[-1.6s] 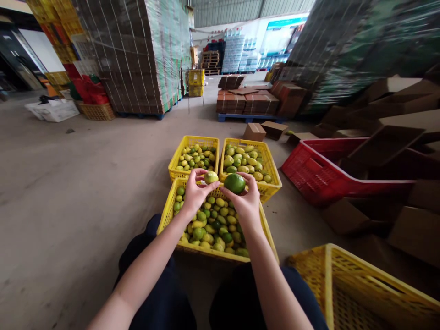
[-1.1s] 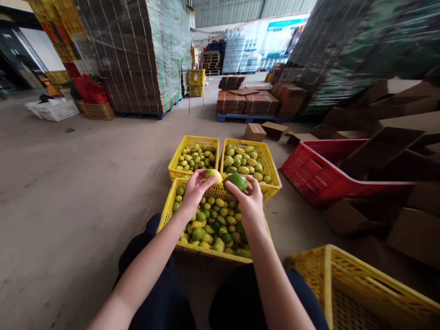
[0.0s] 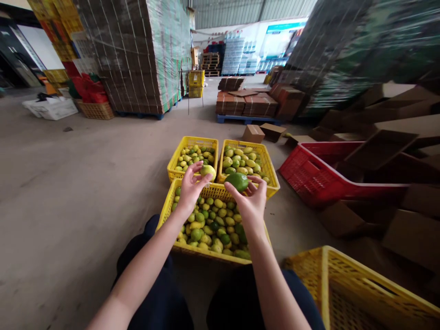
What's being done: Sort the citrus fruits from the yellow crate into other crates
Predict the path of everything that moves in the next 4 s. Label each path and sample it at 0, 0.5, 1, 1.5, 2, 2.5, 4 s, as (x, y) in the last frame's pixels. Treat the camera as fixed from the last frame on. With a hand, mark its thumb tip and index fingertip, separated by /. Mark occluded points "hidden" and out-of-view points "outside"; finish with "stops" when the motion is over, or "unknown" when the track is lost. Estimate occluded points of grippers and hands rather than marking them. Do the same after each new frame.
small yellow lemon: (208, 172) (213, 175) (203, 181) (206, 182) (203, 185) (199, 186) (214, 178)
large dark green citrus: (236, 182) (234, 180) (231, 189) (231, 194) (230, 198) (232, 198) (232, 182)
left hand: (212, 174)/(203, 164) (211, 176)/(209, 168) (202, 168)/(209, 173) (204, 169)/(212, 171) (201, 170)/(209, 177) (199, 176)/(204, 176) (220, 187)/(217, 170)
right hand: (227, 183)/(247, 178) (229, 185)/(240, 175) (235, 177)/(228, 180) (235, 178)/(227, 182) (230, 182)/(223, 186) (230, 187)/(225, 186) (223, 191)/(239, 174)

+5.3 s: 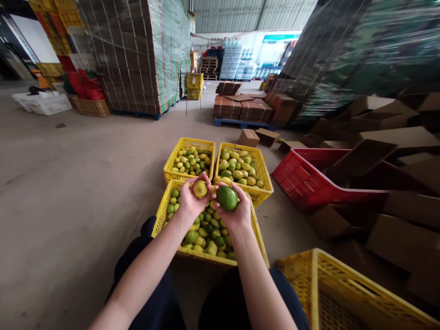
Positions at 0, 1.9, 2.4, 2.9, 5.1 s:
large dark green citrus: (227, 197) (211, 241) (246, 174) hidden hidden
left hand: (199, 178)/(203, 172) (192, 220)/(189, 213) (190, 216)/(188, 209) (187, 212)/(183, 205) unknown
right hand: (230, 184)/(223, 182) (211, 228)/(209, 231) (246, 178)/(242, 180) (218, 233)/(216, 229) (247, 201)/(245, 195)

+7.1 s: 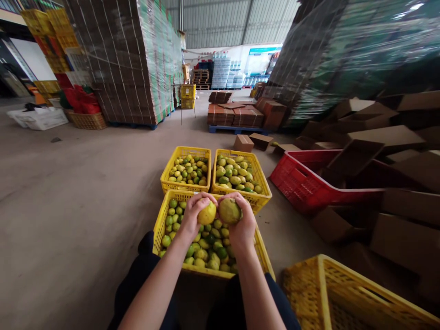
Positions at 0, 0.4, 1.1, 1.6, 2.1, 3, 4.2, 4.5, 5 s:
yellowish-green lemon: (229, 211) (228, 211) (219, 207) (215, 205) (215, 206) (196, 198) (196, 207) (200, 201) (195, 201)
large yellow lemon: (206, 212) (205, 212) (191, 204) (189, 197) (188, 197) (203, 211) (212, 215) (218, 210) (223, 211)
left hand: (210, 198)/(215, 204) (207, 197)/(211, 201) (188, 187)/(191, 190) (183, 194)/(194, 190) (181, 189)/(193, 189) (194, 194)/(201, 195) (192, 192)/(198, 190) (195, 194)/(199, 190) (192, 189)/(201, 195)
right hand: (235, 197)/(227, 201) (233, 196)/(224, 200) (224, 194)/(215, 195) (218, 197)/(208, 197) (218, 197)/(211, 198) (191, 209)/(201, 198) (219, 200)/(207, 204) (224, 199)/(217, 198) (225, 197)/(215, 196)

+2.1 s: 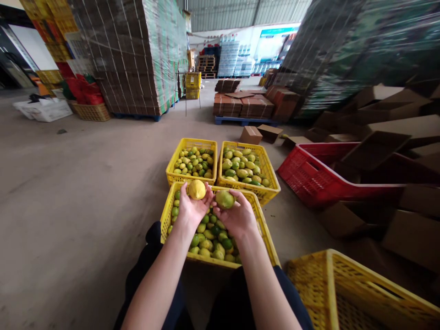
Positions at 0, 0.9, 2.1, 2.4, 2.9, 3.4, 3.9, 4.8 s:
yellowish-green lemon: (225, 199) (205, 191) (206, 200) (209, 194) (204, 194) (201, 194) (204, 192) (209, 182)
large yellow lemon: (197, 190) (213, 204) (223, 209) (228, 204) (233, 205) (231, 201) (228, 200) (237, 190)
left hand: (189, 181)/(201, 181) (203, 187)/(211, 188) (201, 185)/(208, 183) (205, 187)/(208, 183) (201, 182)/(210, 188) (196, 184)/(207, 186) (201, 186)/(212, 186) (218, 188)/(206, 172)
right hand: (228, 190)/(221, 191) (200, 202)/(211, 191) (231, 193)/(218, 197) (235, 193)/(227, 191) (236, 190)/(225, 189) (236, 189)/(229, 191) (231, 191)/(221, 191) (228, 193)/(244, 185)

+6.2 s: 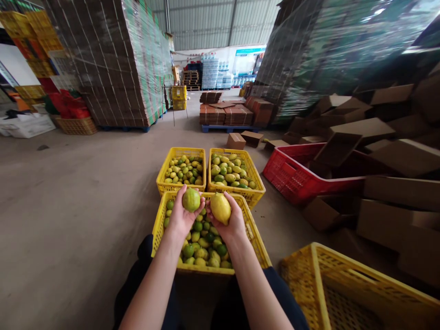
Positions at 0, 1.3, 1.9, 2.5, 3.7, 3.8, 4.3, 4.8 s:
yellowish-green lemon: (191, 200) (190, 205) (195, 209) (188, 204) (200, 191) (200, 191) (201, 192) (196, 191)
large yellow lemon: (220, 207) (221, 212) (219, 215) (218, 212) (220, 196) (220, 195) (220, 194) (217, 197)
left hand: (186, 186)/(194, 189) (190, 192)/(192, 193) (192, 191)/(202, 201) (185, 193)/(190, 190) (209, 200)/(197, 183) (210, 200)/(197, 182) (210, 200)/(198, 182) (191, 183)/(195, 186)
right hand: (222, 192)/(215, 198) (223, 195)/(216, 198) (220, 196)/(213, 202) (220, 199)/(213, 198) (213, 201)/(223, 186) (213, 200)/(223, 186) (215, 200)/(225, 185) (222, 191)/(221, 190)

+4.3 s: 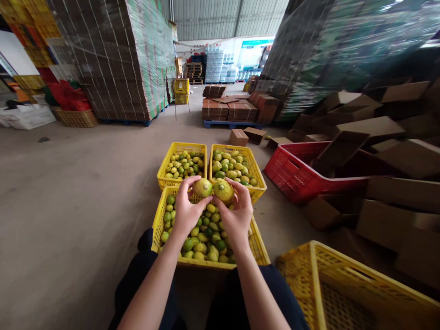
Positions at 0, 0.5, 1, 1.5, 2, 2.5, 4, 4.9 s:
yellowish-green lemon: (203, 188) (197, 187) (192, 195) (192, 196) (189, 197) stops
large yellow lemon: (223, 191) (219, 194) (222, 198) (223, 205) (222, 207) (219, 207) (223, 208) (222, 208)
left hand: (212, 197)/(200, 178) (193, 179)/(197, 182) (186, 187)/(197, 183) (190, 184)/(199, 184) (189, 183)/(190, 183) (182, 186)/(187, 183) (183, 185)/(184, 183) (183, 188)/(185, 186)
right hand: (217, 196)/(228, 182) (224, 188)/(223, 187) (228, 191)/(221, 190) (225, 188)/(217, 191) (222, 190)/(216, 191) (221, 191)/(215, 192) stops

